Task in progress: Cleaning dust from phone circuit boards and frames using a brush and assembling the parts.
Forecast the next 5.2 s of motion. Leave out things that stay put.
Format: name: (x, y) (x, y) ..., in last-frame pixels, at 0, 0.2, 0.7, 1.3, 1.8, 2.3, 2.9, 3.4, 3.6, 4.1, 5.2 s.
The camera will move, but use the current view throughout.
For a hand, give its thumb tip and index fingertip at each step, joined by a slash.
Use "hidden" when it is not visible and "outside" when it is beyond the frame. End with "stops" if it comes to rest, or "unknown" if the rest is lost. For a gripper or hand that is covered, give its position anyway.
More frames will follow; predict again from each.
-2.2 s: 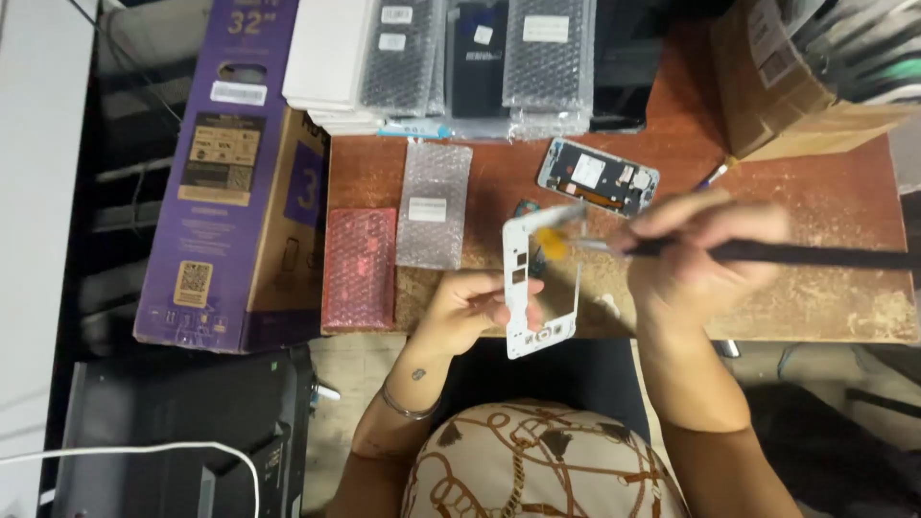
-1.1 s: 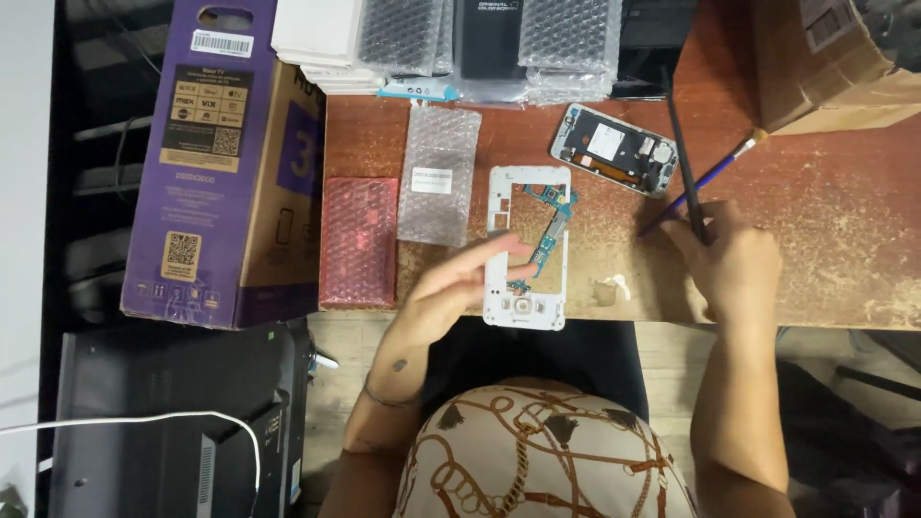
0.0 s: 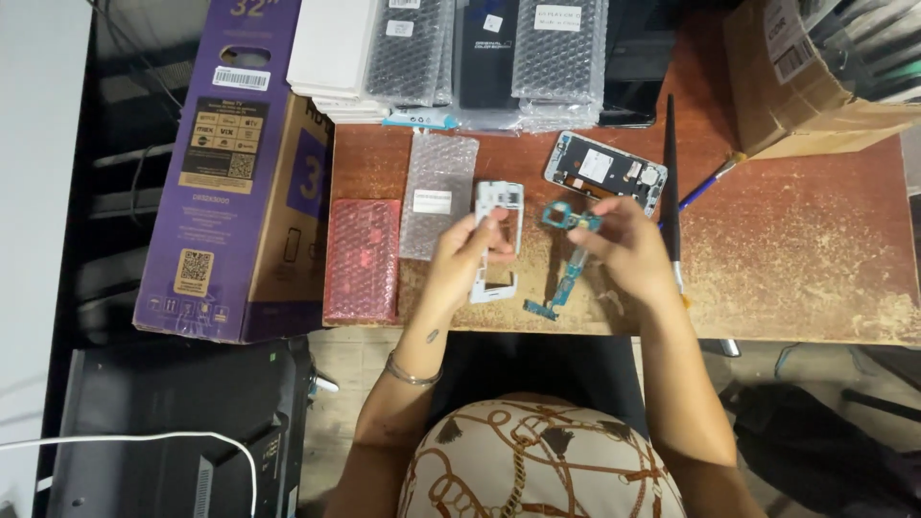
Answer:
white plastic phone midframe: (497, 240) (510, 236) (518, 223) stops
blue phone circuit board: (577, 259) (607, 257) (571, 275) (549, 269) (549, 276) (552, 280) (563, 265) (540, 276) (529, 264) (503, 241) (489, 226)
large black-handled brush with yellow bristles: (671, 201) (671, 201) (671, 201) (755, 249) (711, 346) (737, 332) (702, 348) (728, 320) (697, 347) (709, 309) (678, 343)
left hand: (489, 218)/(501, 212) (522, 234)/(497, 204) (580, 295)/(590, 256) (557, 287)/(553, 279) (562, 301)/(559, 245) (561, 306)/(557, 250) (567, 298)/(569, 272) (557, 288)/(547, 229) (508, 242)/(534, 225) (477, 227)/(502, 224) (461, 222)/(505, 212)
right hand: (572, 237)/(593, 215) (616, 230)/(626, 222) (592, 237)/(586, 245) (706, 234)/(739, 251) (627, 292)/(664, 307) (638, 279)/(666, 298) (589, 296)/(626, 307) (621, 263)/(657, 275) (557, 289)/(592, 293) (584, 289)/(603, 295) (620, 289)/(640, 290)

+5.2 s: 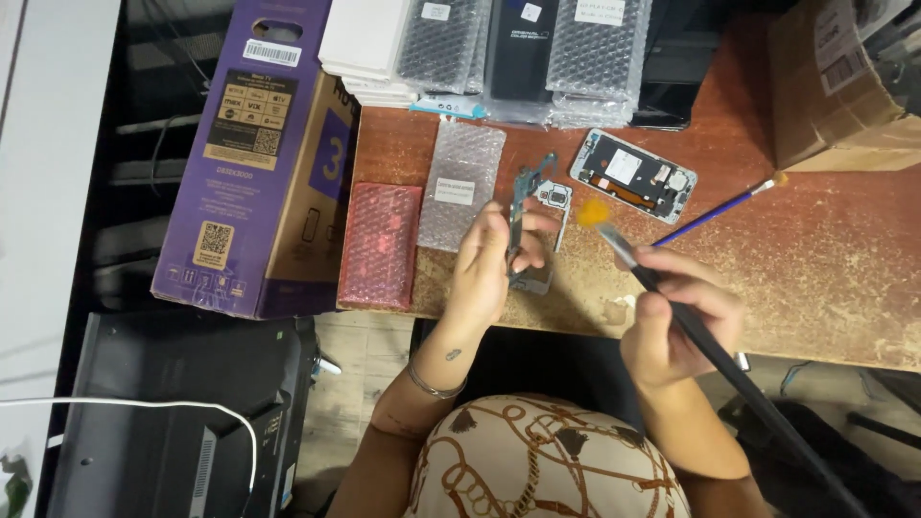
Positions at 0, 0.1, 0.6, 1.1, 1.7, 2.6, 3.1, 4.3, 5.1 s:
blue phone circuit board: (518, 219) (522, 225) (531, 240) (525, 234) (511, 217) (525, 223) (504, 212) (544, 250) (599, 285)
large black-handled brush with yellow bristles: (712, 353) (702, 348) (733, 350) (734, 346) (698, 358) (715, 354) (704, 365) (647, 161) (647, 161)
left hand: (487, 213)/(531, 207) (501, 219)/(542, 216) (509, 228)/(549, 233) (503, 222)/(542, 225) (486, 209)/(529, 208) (498, 217)/(541, 212) (474, 207)/(522, 200) (557, 305)/(586, 257) (577, 314)/(607, 283)
right hand: (650, 293)/(670, 296) (633, 289)/(654, 285) (633, 269)/(647, 274) (647, 277)/(655, 287) (607, 303)/(599, 306) (593, 292)/(594, 295) (593, 317)/(594, 318) (557, 297)/(564, 278) (598, 313)/(594, 311)

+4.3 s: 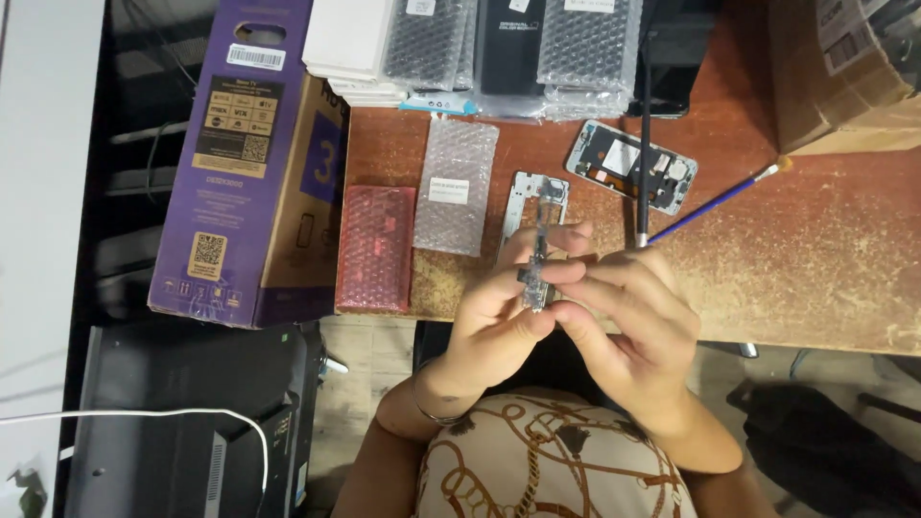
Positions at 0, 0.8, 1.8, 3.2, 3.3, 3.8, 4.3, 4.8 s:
blue phone circuit board: (537, 256) (595, 289) (619, 304) (587, 287) (587, 287) (592, 271) stops
left hand: (551, 313)/(580, 262) (572, 323)/(602, 288) (565, 304)/(566, 291) (568, 307)/(576, 300) (568, 308)/(576, 300) (581, 300)/(562, 273) (588, 316)/(571, 283) (586, 330)/(572, 287)
right hand: (552, 303)/(559, 283) (596, 316)/(592, 314) (579, 310)/(580, 290) (589, 305)/(575, 283) (588, 305)/(574, 283) (600, 283)/(576, 267) (585, 262)/(576, 282) (617, 251)/(579, 279)

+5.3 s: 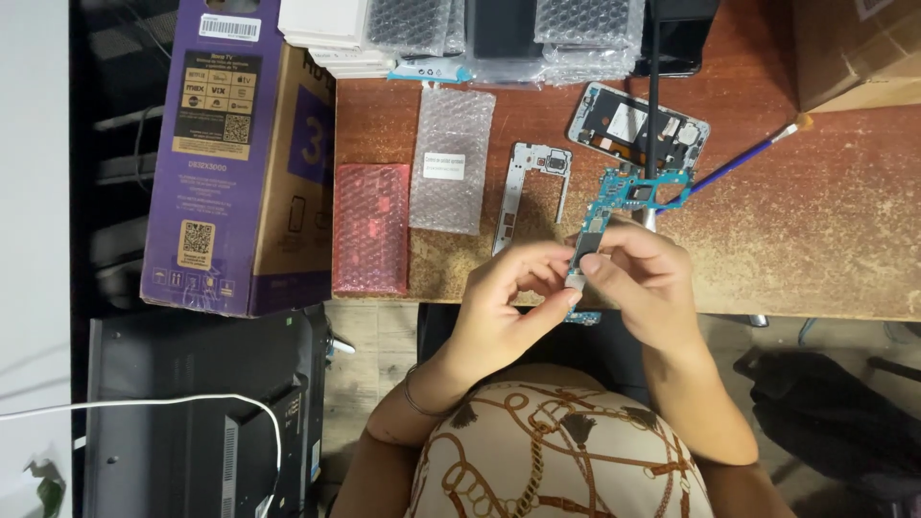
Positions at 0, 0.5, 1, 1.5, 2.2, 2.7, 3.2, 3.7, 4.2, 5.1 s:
white plastic phone midframe: (532, 199) (532, 199) (532, 199) (532, 199) (552, 221) (623, 218) (619, 229) (612, 249) (606, 260) (589, 261)
blue phone circuit board: (591, 242) (610, 260) (605, 254) (636, 251) (626, 236) (600, 220) (576, 224) (566, 230) (570, 255) (559, 246)
left hand: (576, 293)/(567, 248) (572, 289)/(603, 271) (575, 296)/(601, 274) (543, 243)/(531, 218) (533, 223)/(521, 181) (568, 222)/(587, 218) (587, 248)/(593, 228) (575, 256)/(590, 231) (584, 249)/(588, 221) (582, 246)/(584, 246)
right hand: (581, 262)/(573, 248) (591, 283)/(597, 284) (586, 278)/(591, 273) (640, 250)/(620, 246) (617, 246)/(617, 279) (595, 234)/(587, 264) (571, 226)/(579, 262) (648, 211)/(668, 177) (624, 227)/(637, 210) (617, 240)/(628, 222)

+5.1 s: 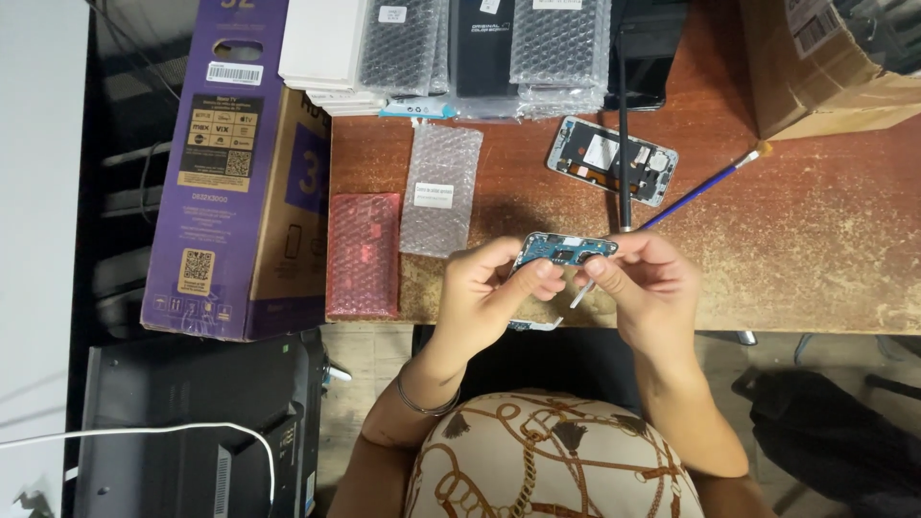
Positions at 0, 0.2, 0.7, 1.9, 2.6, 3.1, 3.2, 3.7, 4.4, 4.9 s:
white plastic phone midframe: (554, 278) (558, 279) (593, 251) (548, 200) (575, 302) (576, 306) (575, 304) (528, 275) (522, 261) (516, 272)
blue phone circuit board: (535, 266) (538, 266) (569, 240) (514, 198) hidden hidden hidden (495, 278) (494, 266) (491, 278)
left hand: (553, 266)/(556, 266) (552, 265)/(552, 267) (552, 282)/(553, 264) (516, 235)/(514, 205) (493, 299)/(506, 303) (499, 326)/(505, 310) (505, 325)/(503, 309) (493, 252)/(481, 234) (489, 229)/(489, 212) (478, 300)/(516, 231)
right hand: (590, 261)/(599, 243) (602, 257)/(600, 237) (652, 192)/(645, 197) (556, 287)/(559, 289) (669, 265)/(671, 249) (672, 252)/(673, 248) (668, 260)/(671, 246) (567, 326)/(573, 320) (564, 312)/(562, 325) (566, 323)/(561, 334)

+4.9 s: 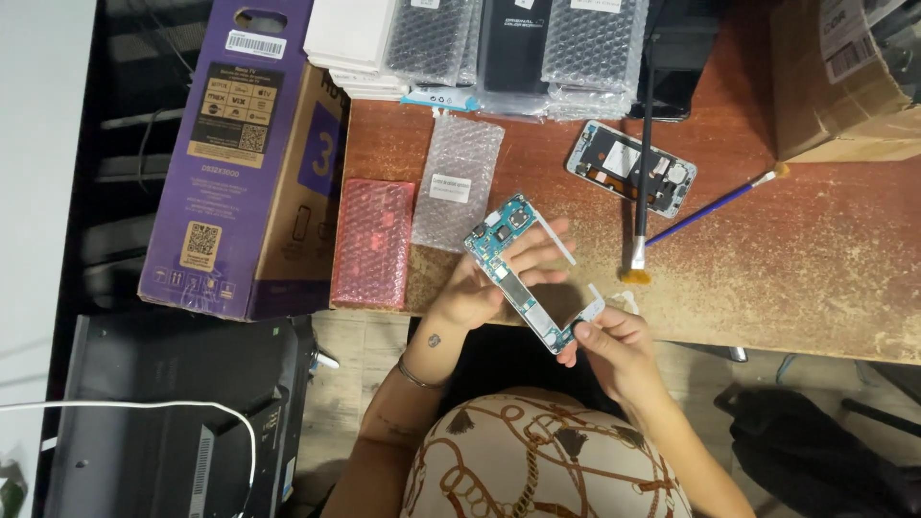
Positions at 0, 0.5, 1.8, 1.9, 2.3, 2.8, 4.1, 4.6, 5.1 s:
white plastic phone midframe: (535, 273) (516, 280) (518, 256) (531, 265) (543, 284) (538, 294) (543, 291) (544, 301) (515, 288)
blue phone circuit board: (508, 278) (487, 284) (494, 267) (506, 274) (522, 287) (516, 289) (520, 283) (522, 293) (491, 288)
large black-handled brush with yellow bristles: (645, 165) (645, 165) (688, 318) (683, 297) (670, 294) (722, 267) (746, 168) stops
left hand: (499, 299)/(541, 232) (458, 302)/(530, 222) (492, 293)/(525, 223) (506, 307)/(533, 233) (517, 302)/(542, 243) (524, 277)/(546, 248) (523, 269)/(532, 242) (533, 290)/(541, 279) (494, 276)/(503, 265)
right hand: (578, 328)/(571, 338) (608, 253)/(628, 246) (562, 312)/(570, 302) (561, 297)/(570, 287) (543, 292)/(549, 274) (657, 254)/(665, 246) (643, 224)/(633, 220) (567, 252)/(567, 278) (641, 223)/(670, 147)

